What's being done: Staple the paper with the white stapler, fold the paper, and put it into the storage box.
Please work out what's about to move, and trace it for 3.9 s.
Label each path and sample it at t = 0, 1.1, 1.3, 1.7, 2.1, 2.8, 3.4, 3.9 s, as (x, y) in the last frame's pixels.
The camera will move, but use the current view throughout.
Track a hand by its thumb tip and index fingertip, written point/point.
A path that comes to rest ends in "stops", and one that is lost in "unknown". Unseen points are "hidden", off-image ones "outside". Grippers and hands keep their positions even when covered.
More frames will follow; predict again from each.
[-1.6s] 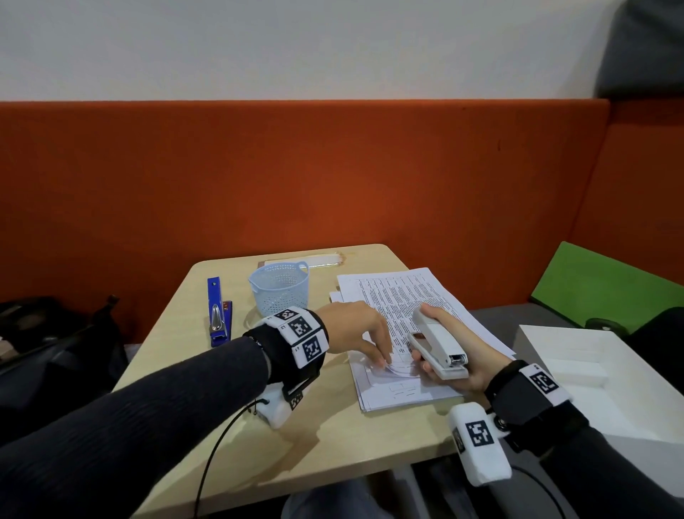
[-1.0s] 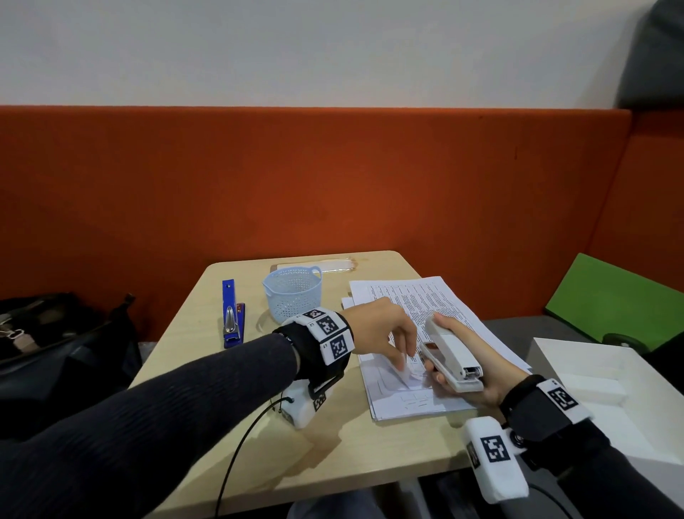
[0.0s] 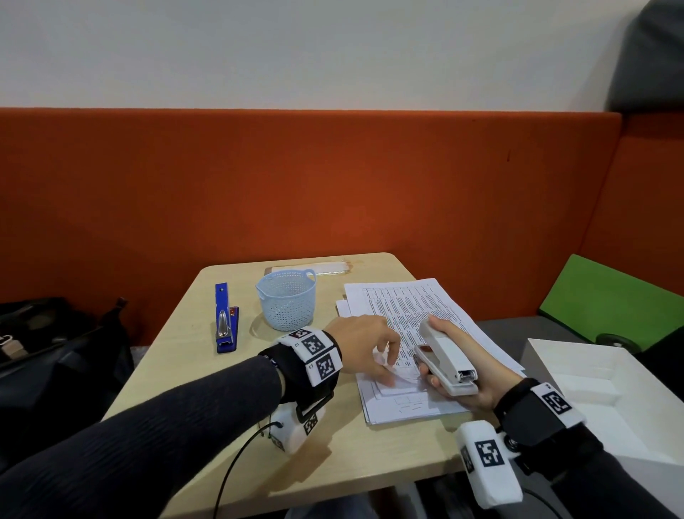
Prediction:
white stapler: (447, 358) (492, 385) (454, 429) (388, 417) (392, 361) (384, 394) (383, 397) (389, 392)
printed paper sheet: (410, 318) (399, 313) (382, 324) (337, 330) (346, 304) (342, 319) (345, 324) (338, 322)
left hand: (398, 380)/(390, 357) (393, 349)/(398, 311) (364, 346)/(370, 304) (336, 349)/(347, 318) (349, 309)/(357, 289) (340, 324)/(345, 300) (347, 339)/(351, 309) (337, 339)/(344, 306)
right hand: (424, 317)/(418, 348) (482, 322)/(444, 354) (441, 358)/(411, 405) (377, 356)/(343, 387) (387, 297)/(346, 330) (385, 333)/(349, 359) (380, 339)/(351, 363) (394, 330)/(349, 351)

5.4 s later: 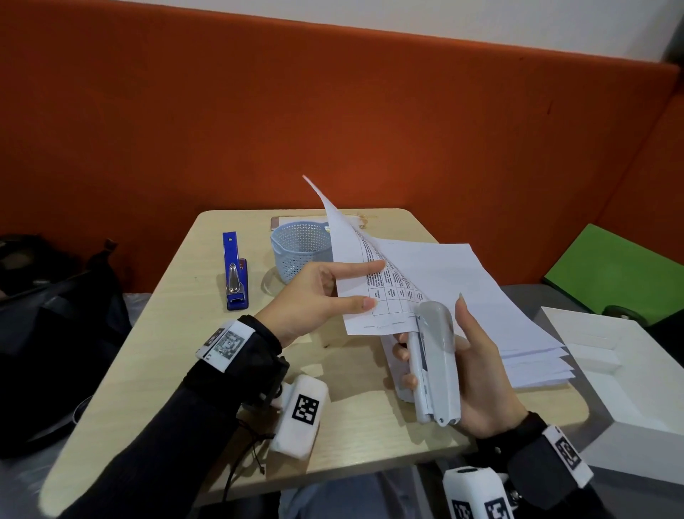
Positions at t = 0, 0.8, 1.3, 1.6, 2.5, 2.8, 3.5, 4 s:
white stapler: (436, 363) (439, 363) (446, 363) (445, 365) (446, 365) (443, 367) (459, 363) (459, 368)
left hand: (373, 303)/(383, 262) (369, 301)/(378, 262) (367, 302)/(378, 263) (367, 302)/(378, 263) (368, 304)/(379, 264) (367, 303)/(378, 262) (370, 306)/(383, 265) (361, 287)/(372, 243)
right hand: (452, 294)/(389, 307) (463, 292)/(393, 307) (463, 294)/(399, 305) (460, 296)/(399, 307) (465, 293)/(400, 304) (458, 300)/(401, 310) (502, 289)/(409, 296) (465, 295)/(413, 324)

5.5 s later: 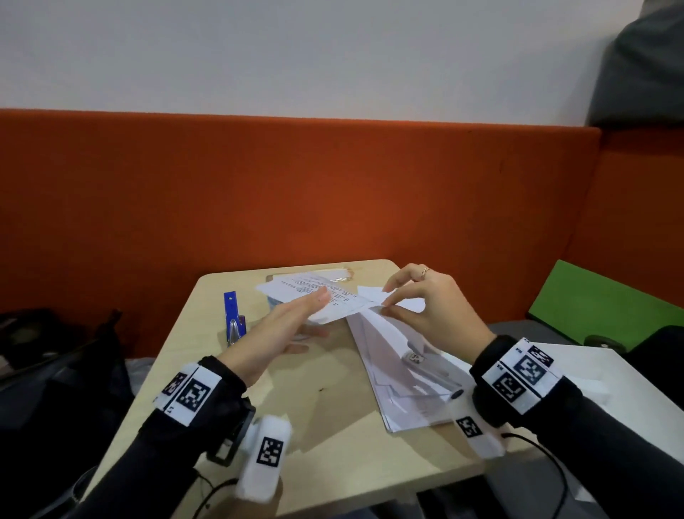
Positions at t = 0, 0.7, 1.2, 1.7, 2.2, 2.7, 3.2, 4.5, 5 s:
printed paper sheet: (326, 299) (339, 301) (357, 334) (345, 367) (344, 403) (343, 414) (350, 425) (355, 410) (353, 408)
left hand: (333, 295)/(335, 288) (335, 323)/(346, 317) (338, 342)/(340, 335) (289, 392)/(293, 384) (299, 390)/(302, 383) (325, 376)/(332, 386) (337, 389)/(342, 381) (338, 388)/(342, 368) (335, 386)/(334, 366)
right hand: (378, 310)/(381, 310) (381, 314)/(377, 316) (418, 342)/(406, 335) (436, 439)/(395, 357) (382, 384)/(393, 293) (354, 391)/(343, 354) (353, 401)/(343, 367) (349, 392)/(343, 360) (338, 393)/(332, 342)

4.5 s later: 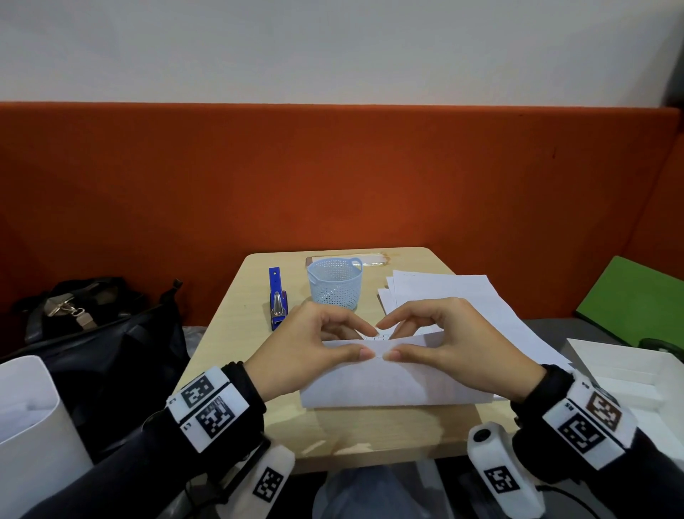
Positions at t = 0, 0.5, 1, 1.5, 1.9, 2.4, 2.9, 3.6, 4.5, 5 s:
printed paper sheet: (387, 373) (385, 372) (385, 370) (388, 371) (383, 366) (395, 365) (399, 378) (398, 337) (388, 357) (352, 356)
left hand: (372, 353)/(377, 336) (370, 351)/(369, 334) (369, 350)/(368, 339) (363, 356)/(366, 339) (347, 353)/(347, 347) (369, 383)/(372, 324) (382, 397)/(385, 365) (374, 321)/(367, 338) (377, 342)/(384, 316) (352, 360)/(355, 327)
right hand: (382, 356)/(378, 328) (372, 356)/(369, 311) (378, 354)/(383, 322) (392, 348)/(396, 331) (418, 352)/(416, 353) (433, 332)/(425, 320) (432, 329)/(426, 329) (404, 339)/(395, 331) (403, 309)/(377, 306) (376, 315)/(387, 277)

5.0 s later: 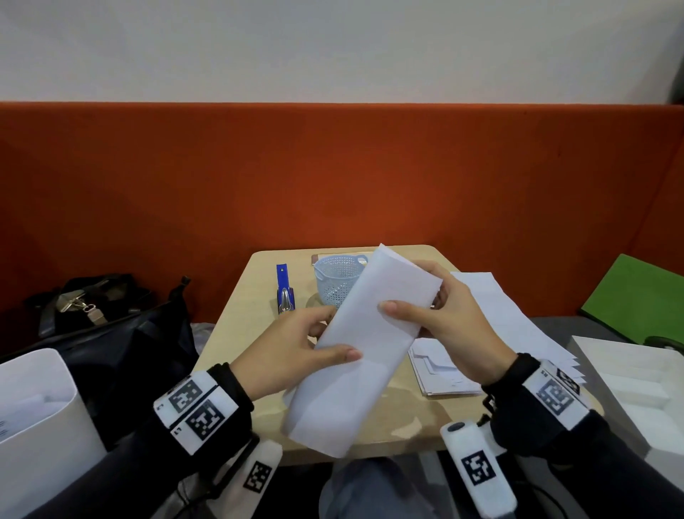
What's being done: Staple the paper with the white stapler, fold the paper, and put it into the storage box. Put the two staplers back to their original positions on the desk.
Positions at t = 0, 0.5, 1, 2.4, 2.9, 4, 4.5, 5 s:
printed paper sheet: (361, 349) (312, 342) (197, 344) outside outside outside outside outside
left hand: (362, 352)/(364, 321) (302, 371)/(312, 334) (194, 334)/(205, 327) outside outside outside outside (133, 352)/(152, 365)
right hand: (385, 309)/(395, 272) (349, 309)/(347, 296) (238, 301)/(224, 297) outside outside/(1, 341) (1, 448)/(18, 433) (3, 405)/(14, 403) (246, 337)/(242, 332)

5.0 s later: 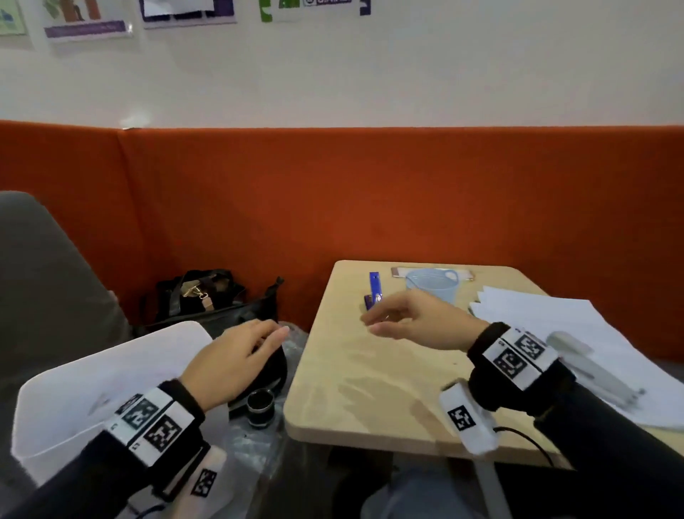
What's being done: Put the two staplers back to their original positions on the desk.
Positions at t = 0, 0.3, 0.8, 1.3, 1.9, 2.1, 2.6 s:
white stapler: (593, 368) (593, 368) (591, 363) (483, 345) (425, 332) (417, 322) (400, 305)
left hand: (286, 327)/(288, 342) (372, 320)/(372, 330) (386, 310)/(383, 321) (387, 311)/(378, 295) (386, 303)/(380, 278) (389, 305)/(373, 278) (382, 307)/(372, 291)
right hand: (367, 329)/(360, 325) (544, 335)/(568, 311) (578, 375)/(595, 355) (453, 343)/(471, 330) (425, 362)/(406, 315) (408, 352)/(406, 315) (389, 325)/(394, 296)

